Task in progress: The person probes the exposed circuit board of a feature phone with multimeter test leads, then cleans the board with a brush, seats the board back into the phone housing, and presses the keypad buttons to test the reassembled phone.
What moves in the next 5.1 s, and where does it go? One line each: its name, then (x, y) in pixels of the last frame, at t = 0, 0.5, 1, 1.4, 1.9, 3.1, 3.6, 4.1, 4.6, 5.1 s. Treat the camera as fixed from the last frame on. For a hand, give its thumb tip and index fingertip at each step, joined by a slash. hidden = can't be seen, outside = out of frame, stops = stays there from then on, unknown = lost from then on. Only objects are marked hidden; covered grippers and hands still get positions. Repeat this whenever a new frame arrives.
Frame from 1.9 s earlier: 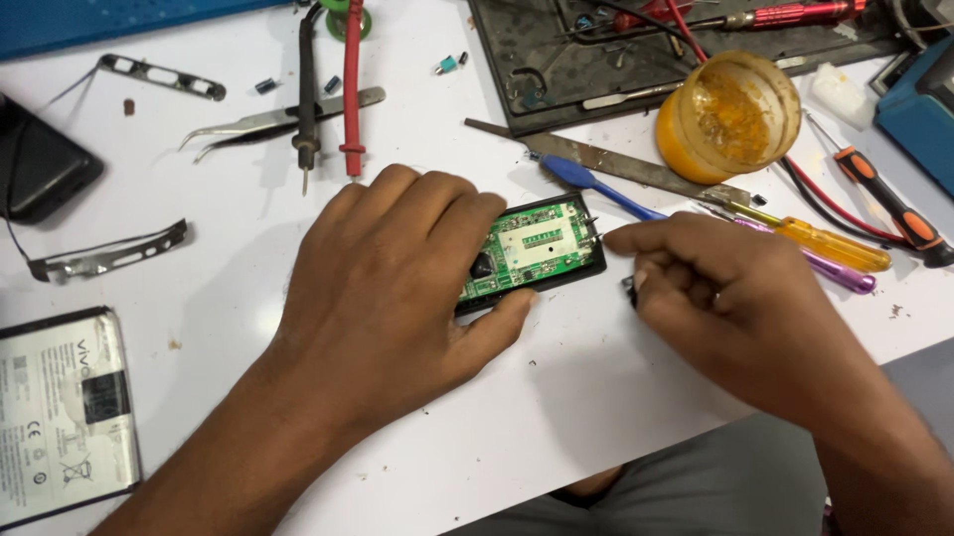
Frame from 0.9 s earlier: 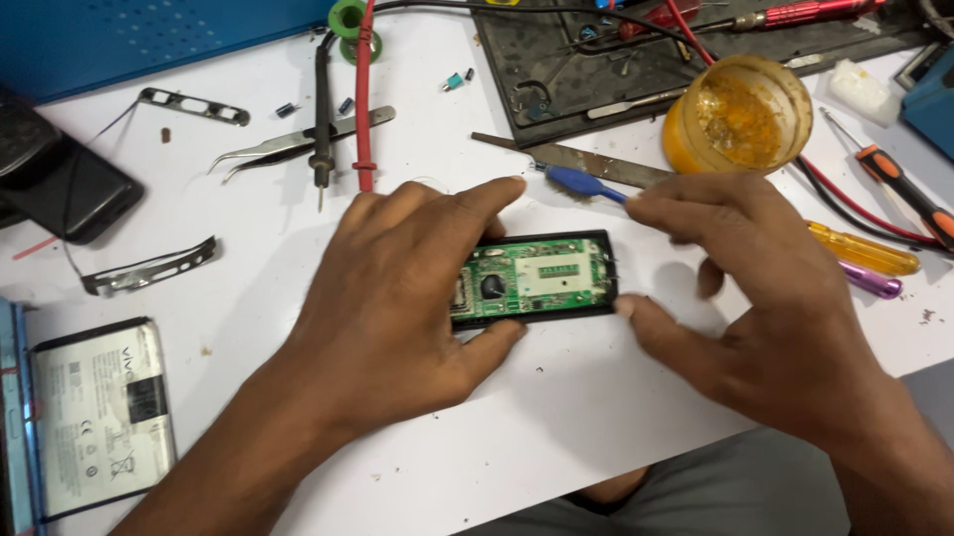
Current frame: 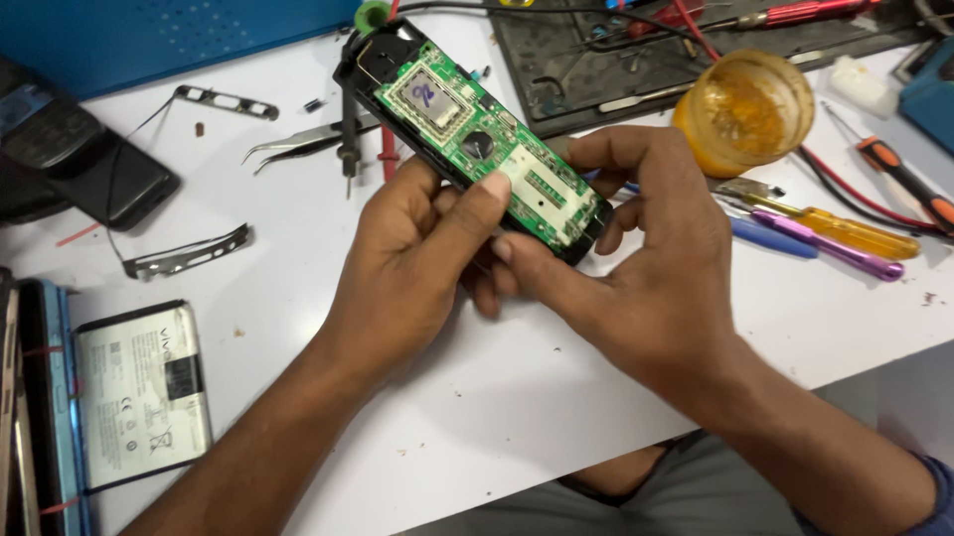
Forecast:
black phone housing with green circuit board: (474, 144) (464, 154) (465, 157) (466, 154) (470, 150) (510, 185) (493, 208) (492, 223) (487, 231) (437, 154)
left hand: (488, 184)/(508, 197) (457, 173)/(487, 199) (464, 174)/(498, 199) (511, 221)/(506, 197) (483, 181)/(503, 182) (490, 198)/(517, 175) (470, 173)/(490, 154) (463, 159)/(477, 147) (463, 155)/(470, 146) (407, 122)/(435, 114)
right hand: (518, 249)/(587, 157) (592, 206)/(565, 255) (568, 231)/(546, 246) (567, 234)/(545, 239) (552, 265)/(544, 244) (576, 250)/(562, 255) (553, 280)/(540, 265) (554, 287)/(554, 283) (549, 289)/(550, 288) (485, 207)/(463, 196)

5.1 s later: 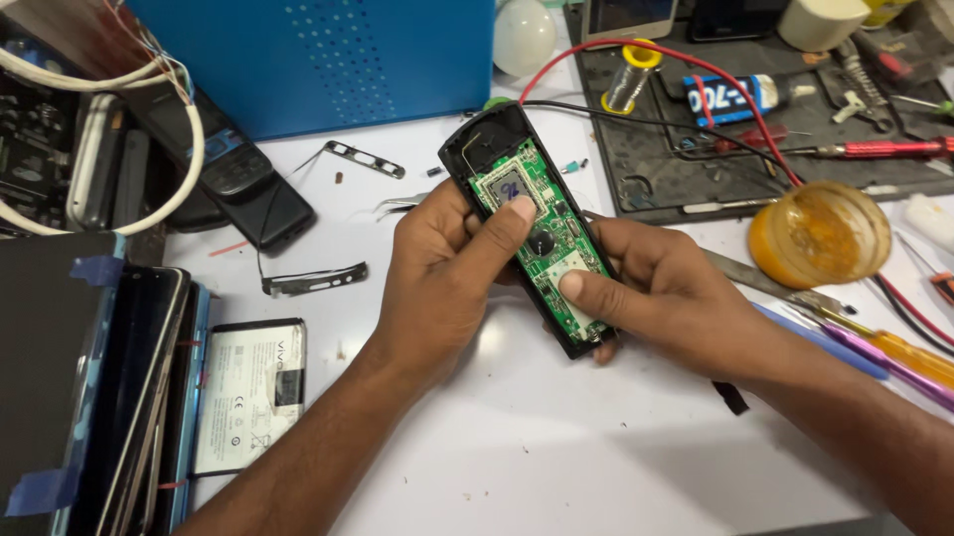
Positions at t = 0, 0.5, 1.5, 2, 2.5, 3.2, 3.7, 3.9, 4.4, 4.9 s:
black phone housing with green circuit board: (534, 231) (541, 242) (534, 248) (538, 248) (539, 248) (535, 243) (539, 247) stops
left hand: (520, 205)/(542, 199) (544, 263)/(545, 244) (537, 260)/(538, 248) (534, 253)/(534, 248) (534, 252)/(535, 247) (536, 256)/(537, 240) (539, 262)/(539, 245) (539, 263)/(540, 246) (541, 263)/(542, 245) (523, 279)/(534, 232)
right hand: (569, 283)/(543, 267) (623, 258)/(558, 278) (618, 273)/(566, 290) (618, 268)/(572, 299) stops

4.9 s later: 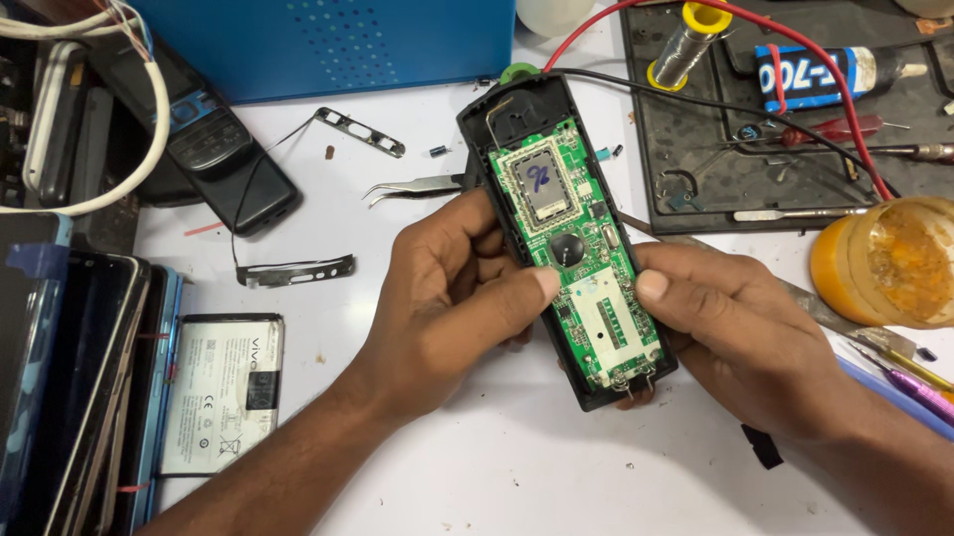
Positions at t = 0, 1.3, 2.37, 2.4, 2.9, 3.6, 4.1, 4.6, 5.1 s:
black phone housing with green circuit board: (563, 243) (566, 234) (580, 226) (578, 229) (581, 259) (576, 246) (584, 235) (576, 252) (577, 262)
left hand: (538, 284)/(557, 224) (521, 226)/(554, 258) (538, 202)/(535, 188) (552, 208)/(536, 175) (506, 177)/(525, 200) (459, 170)/(492, 141) (502, 186)/(490, 168) (493, 183)/(501, 185) (507, 202)/(508, 190)
right hand: (657, 277)/(594, 296) (653, 279)/(584, 283) (623, 279)/(598, 262) (623, 280)/(599, 263) (627, 297)/(618, 290) (623, 291)/(612, 281) (620, 283)/(624, 269) (604, 299)/(612, 296) (606, 314)/(610, 313)

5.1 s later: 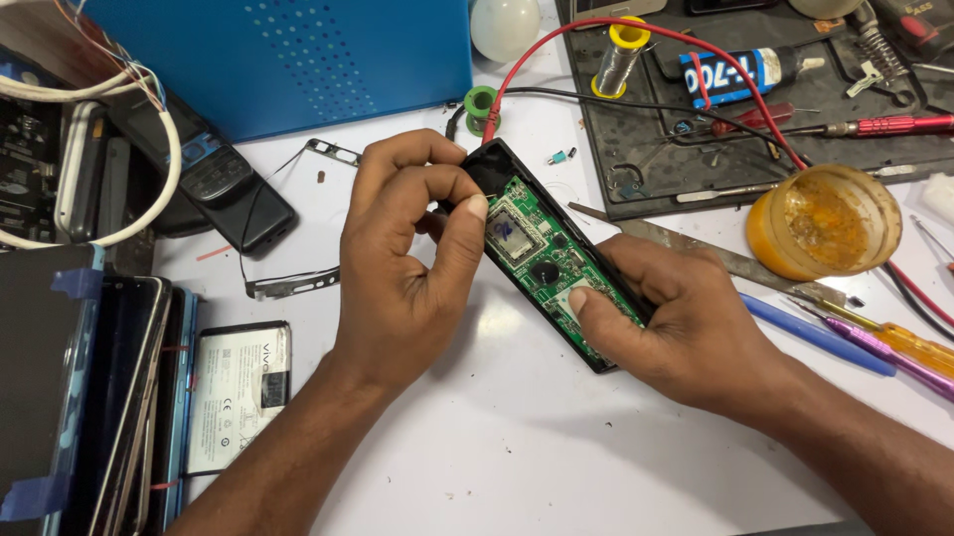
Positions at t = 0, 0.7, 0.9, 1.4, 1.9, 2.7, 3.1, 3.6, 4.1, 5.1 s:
black phone housing with green circuit board: (547, 258) (532, 267) (551, 237) (545, 246) (527, 315) (546, 340) (548, 337) (549, 335) (522, 314) (542, 366)
left hand: (477, 208)/(478, 199) (405, 175)/(429, 153) (424, 175)/(439, 155) (481, 196)/(478, 187) (526, 230)/(528, 225) (553, 256)/(546, 248) (554, 256)/(543, 239) (550, 253)/(539, 245) (521, 232)/(516, 229) (568, 279)/(564, 274)
right hand: (579, 304)/(585, 304) (569, 312)/(578, 311) (592, 281)/(591, 283) (582, 286)/(585, 286) (579, 238)/(576, 188) (584, 263)/(590, 245) (588, 267)/(599, 248) (595, 268)/(608, 247) (637, 219)/(640, 215) (600, 282)/(595, 263)

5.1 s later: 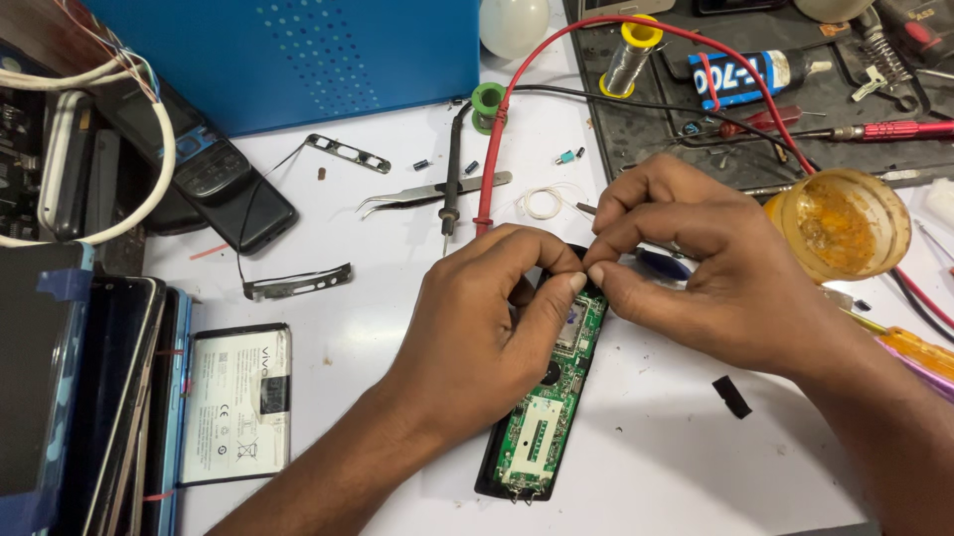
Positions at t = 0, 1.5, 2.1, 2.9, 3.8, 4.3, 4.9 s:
black phone housing with green circuit board: (547, 369) (541, 368) (543, 353) (553, 365) (532, 367) (531, 354) (536, 365)
left hand: (575, 281)/(570, 275) (568, 280)/(561, 278) (552, 264)/(549, 266) (573, 303)/(549, 233) (551, 294)/(536, 264) (542, 281)/(532, 244) (563, 273)/(557, 273)
right hand: (605, 283)/(600, 265) (618, 290)/(612, 282) (596, 282)/(595, 249) (590, 270)/(594, 246) (607, 262)/(617, 246) (601, 266)/(598, 233) (591, 280)/(596, 258)

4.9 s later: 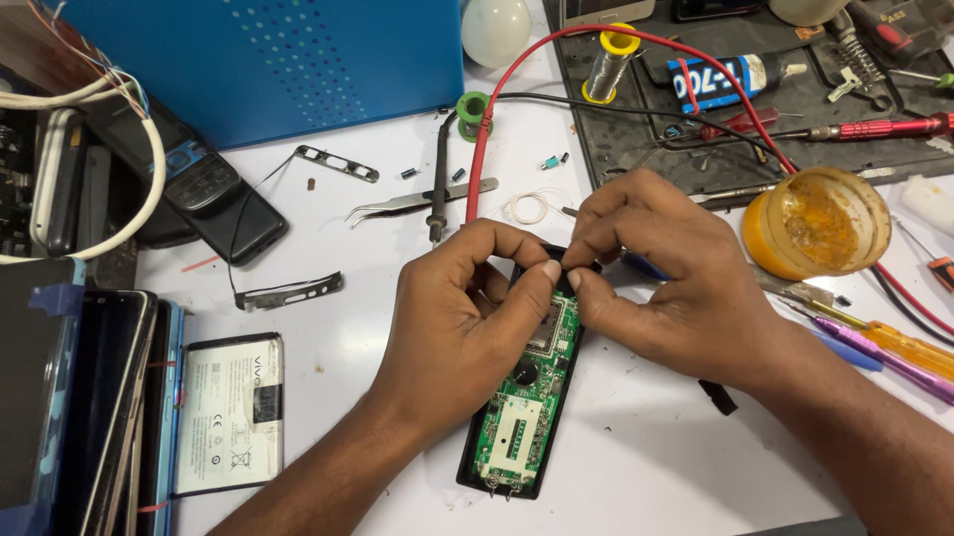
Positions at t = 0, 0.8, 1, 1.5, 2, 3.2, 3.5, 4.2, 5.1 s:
black phone housing with green circuit board: (526, 368) (531, 374) (526, 362) (524, 306) (548, 266) (529, 241) (529, 239) (527, 237) (526, 220)
left hand: (551, 276)/(544, 276) (552, 277)/(547, 284) (540, 264)/(535, 272) (473, 213)/(474, 217) (503, 217)/(503, 192) (515, 233)/(534, 232) (517, 243)/(533, 233) (518, 252)/(530, 233) (514, 249)/(524, 221)
right hand: (579, 282)/(583, 261) (590, 272)/(604, 257) (623, 232)/(625, 239) (584, 253)/(584, 232) (575, 268)/(570, 229) (581, 273)/(549, 243) (584, 275)/(551, 245) (583, 276)/(551, 250) (612, 230)/(562, 237)

